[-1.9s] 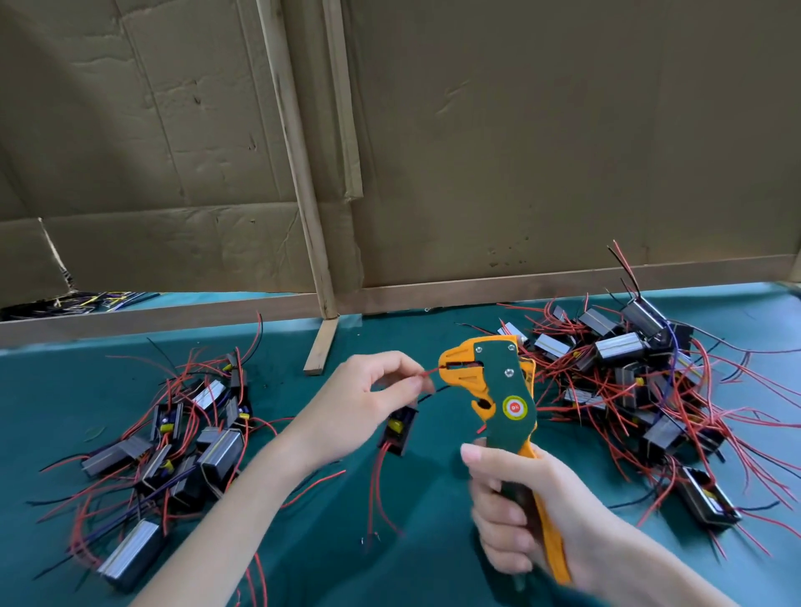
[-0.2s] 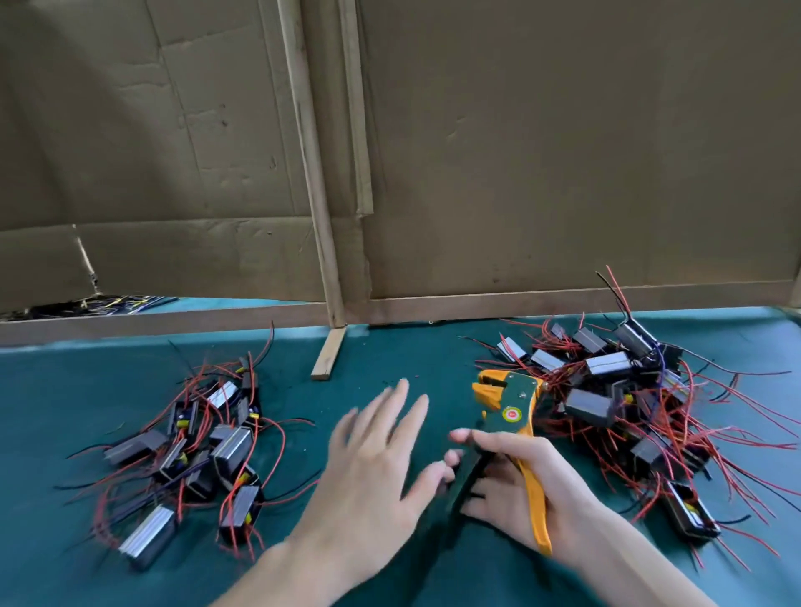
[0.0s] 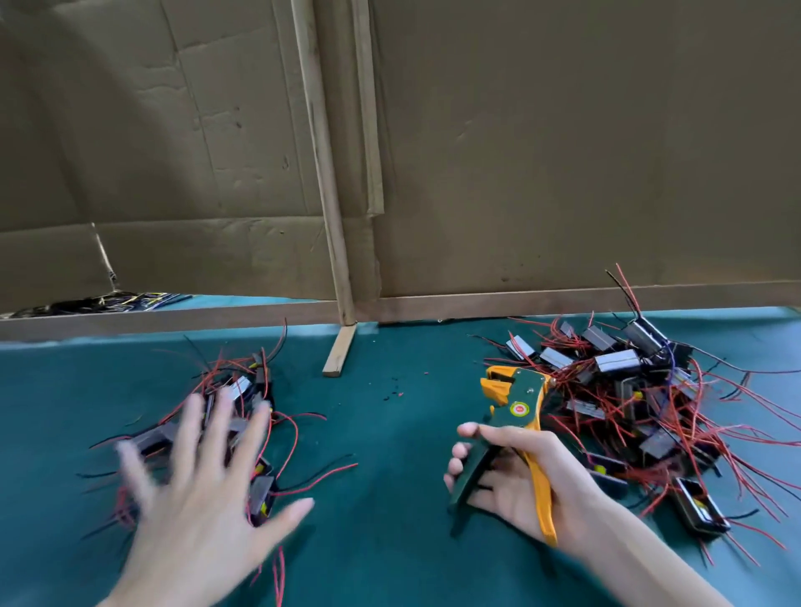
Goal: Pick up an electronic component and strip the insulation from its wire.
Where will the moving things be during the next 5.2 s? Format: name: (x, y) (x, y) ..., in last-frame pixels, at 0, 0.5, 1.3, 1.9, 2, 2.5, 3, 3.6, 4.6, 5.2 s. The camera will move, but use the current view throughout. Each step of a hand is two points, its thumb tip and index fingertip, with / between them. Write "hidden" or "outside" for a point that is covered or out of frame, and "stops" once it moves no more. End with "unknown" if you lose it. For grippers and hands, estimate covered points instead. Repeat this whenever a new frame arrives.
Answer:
yellow and green wire stripper: (517, 418) (515, 418) (516, 416) (523, 415) (528, 411) (548, 400) (547, 400) (549, 399) (515, 425) (514, 430)
black component with red wires: hidden hidden (288, 362) (341, 306) (376, 332) (408, 444) (401, 395) (369, 391) (393, 404) (395, 403)
black component with red wires: (259, 497) (295, 457) (359, 448) stops
small pile of wired components: (219, 432) (250, 420) (295, 404) stops
left hand: (313, 506)/(267, 422) (323, 451)/(269, 396) (290, 368)/(281, 359) (334, 293)/(330, 254) (379, 337)/(377, 282) (382, 372)/(394, 374) (392, 363)/(390, 353) (385, 346)/(380, 345) (445, 354)/(446, 360) (447, 362)/(449, 368)
right hand: (470, 446)/(452, 440) (468, 443)/(451, 437) (470, 451)/(454, 440) (478, 442)/(460, 433) (485, 437)/(466, 428) (503, 423)/(483, 411) (503, 425)/(484, 412) (504, 422)/(485, 409) (470, 484)/(468, 464) (461, 477)/(471, 482)

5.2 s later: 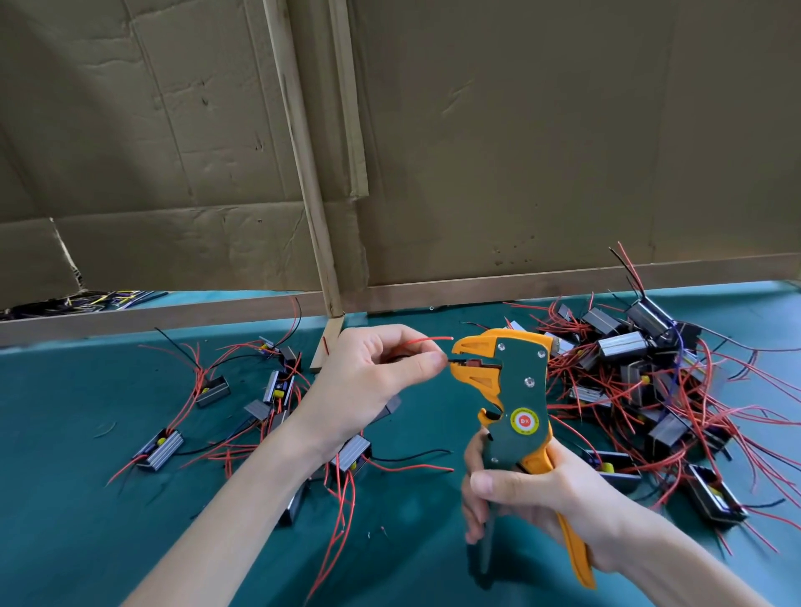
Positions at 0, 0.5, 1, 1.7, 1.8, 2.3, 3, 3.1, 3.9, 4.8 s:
yellow and green wire stripper: (521, 428) (530, 414) (496, 412) (502, 401) (503, 400) (517, 407) (510, 423) (508, 424) (511, 428) (513, 414)
black component with red wires: (389, 405) (388, 417) (369, 410) (372, 409) (376, 413) (378, 413) (379, 412) (381, 413) (374, 415) (399, 378)
left hand: (445, 356)/(447, 362) (431, 332)/(420, 354) (379, 335)/(393, 353) (379, 346)/(385, 353) (395, 353)/(400, 361) (419, 342)/(419, 354) (430, 351)/(428, 360) (430, 349)/(429, 362) (432, 362)/(431, 373) (406, 300)/(413, 290)
right hand: (465, 482)/(477, 486) (461, 456)/(509, 482) (475, 425)/(459, 452) (484, 393)/(443, 426) (485, 391)/(446, 422) (472, 478)/(460, 428) (459, 481)/(452, 472) (457, 478)/(449, 473) (456, 478)/(471, 482) (466, 463)/(453, 446)

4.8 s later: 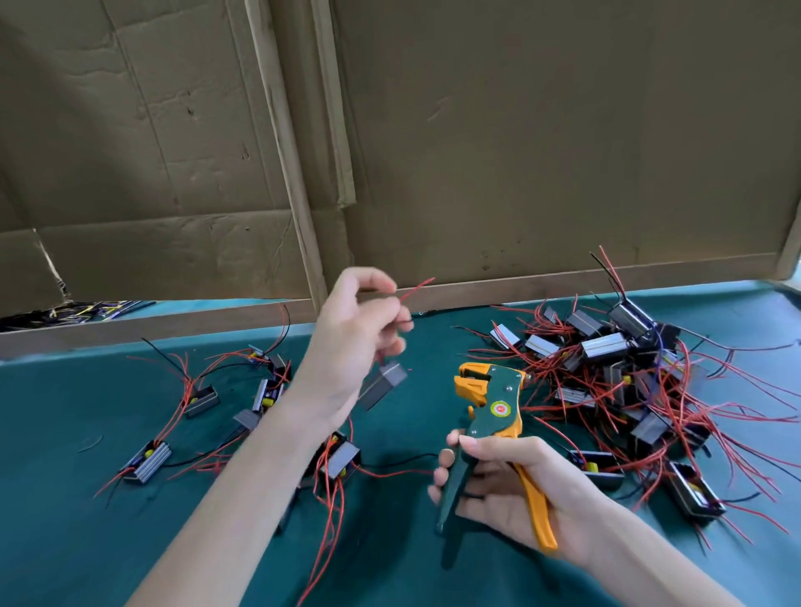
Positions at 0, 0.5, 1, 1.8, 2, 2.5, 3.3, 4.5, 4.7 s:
yellow and green wire stripper: (498, 417) (503, 415) (508, 413) (544, 389) (543, 390) (541, 390) (538, 391) (504, 415) (503, 419)
black component with red wires: (383, 384) (484, 411) (600, 441) stops
black component with purple wires: hidden (293, 445) (293, 445) (353, 339) (412, 365) (413, 435) (410, 433) (397, 384) (395, 388)

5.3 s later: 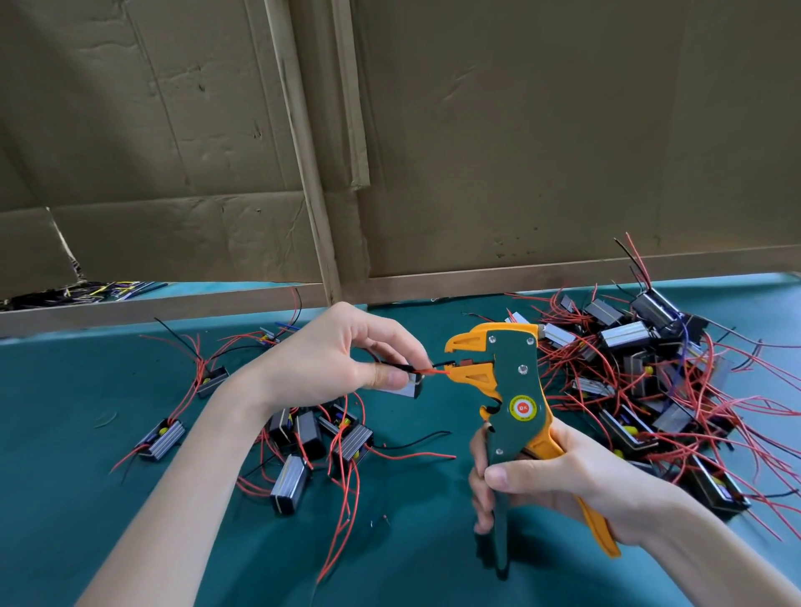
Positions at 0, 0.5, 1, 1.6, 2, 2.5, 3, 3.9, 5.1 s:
yellow and green wire stripper: (519, 415) (522, 417) (514, 420) (512, 422) (512, 424) (511, 427) (510, 427) (510, 428) (500, 427)
black component with purple wires: (402, 382) (396, 385) (396, 387) (395, 390) (393, 393) (391, 396) (389, 397) (389, 396) (390, 389)
left hand: (406, 382)/(434, 368) (406, 384)/(430, 372) (403, 384)/(426, 374) (400, 388)/(425, 377) (399, 390)/(423, 382) (397, 395)/(423, 386) (394, 395)/(417, 386) (392, 393)/(415, 387) (401, 384)/(424, 377)
right hand: (482, 476)/(477, 470) (476, 470)/(488, 475) (476, 484)/(480, 479) (475, 480)/(470, 476) (474, 484)/(476, 482) (475, 487)/(482, 483) (472, 488)/(481, 484) (466, 482)/(480, 486) (452, 485)/(458, 487)

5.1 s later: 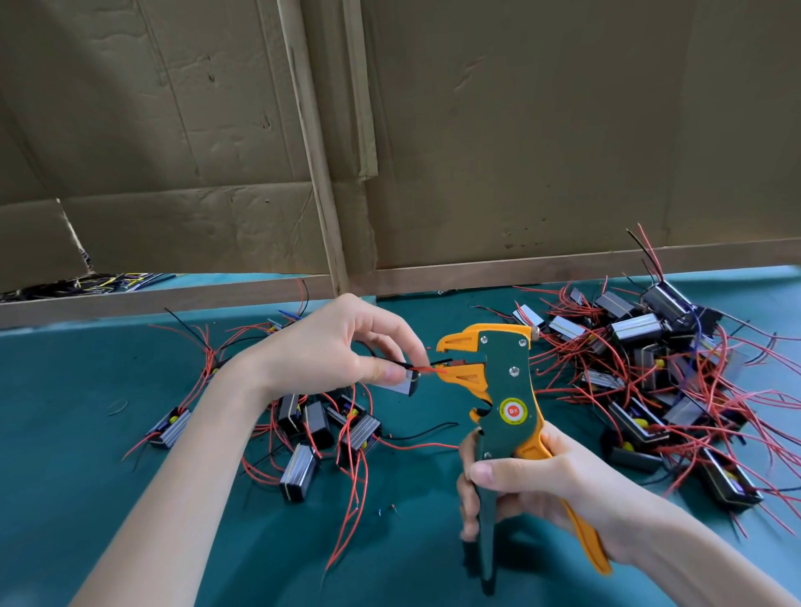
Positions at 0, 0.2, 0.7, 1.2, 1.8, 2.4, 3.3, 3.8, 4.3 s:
yellow and green wire stripper: (509, 418) (508, 420) (508, 422) (509, 424) (518, 424) (530, 401) (519, 416) stops
black component with purple wires: (399, 379) (396, 383) (396, 384) (396, 388) (396, 384) (392, 363) (406, 365) (402, 369) (399, 371)
left hand: (410, 374)/(433, 367) (405, 379)/(426, 373) (396, 378)/(420, 373) (397, 382)/(419, 378) (398, 379)/(421, 373) (402, 361)/(425, 355) (419, 365)/(445, 352) (415, 365)/(443, 354) (410, 366)/(438, 357)
right hand: (461, 475)/(467, 478) (461, 474)/(465, 476) (463, 478)/(471, 481) (464, 481)/(470, 482) (459, 480)/(482, 491) (472, 457)/(467, 448) (466, 472)/(467, 465) (466, 474)/(468, 472) (467, 475)/(474, 481)

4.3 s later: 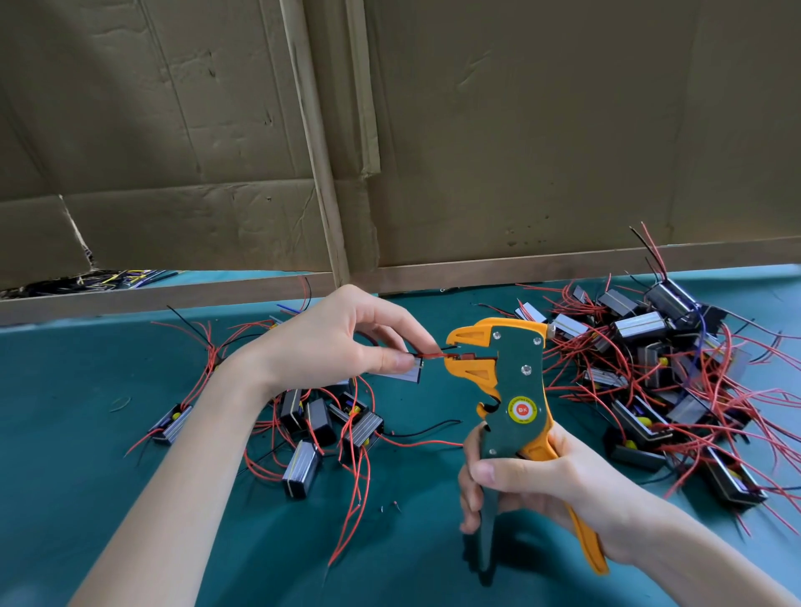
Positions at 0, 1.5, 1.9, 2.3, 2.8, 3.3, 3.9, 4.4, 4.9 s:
yellow and green wire stripper: (519, 417) (529, 413) (527, 396) hidden hidden hidden (579, 368) (584, 363) (530, 388)
black component with purple wires: (402, 368) (407, 374) (392, 361) (470, 370) (572, 382) (679, 394) stops
black component with red wires: (364, 429) (364, 429) (364, 429) (364, 429) (364, 429) hidden hidden (406, 417) (407, 392)
right hand: (469, 472)/(476, 478) (464, 462)/(511, 479) (471, 454)/(464, 444) unknown

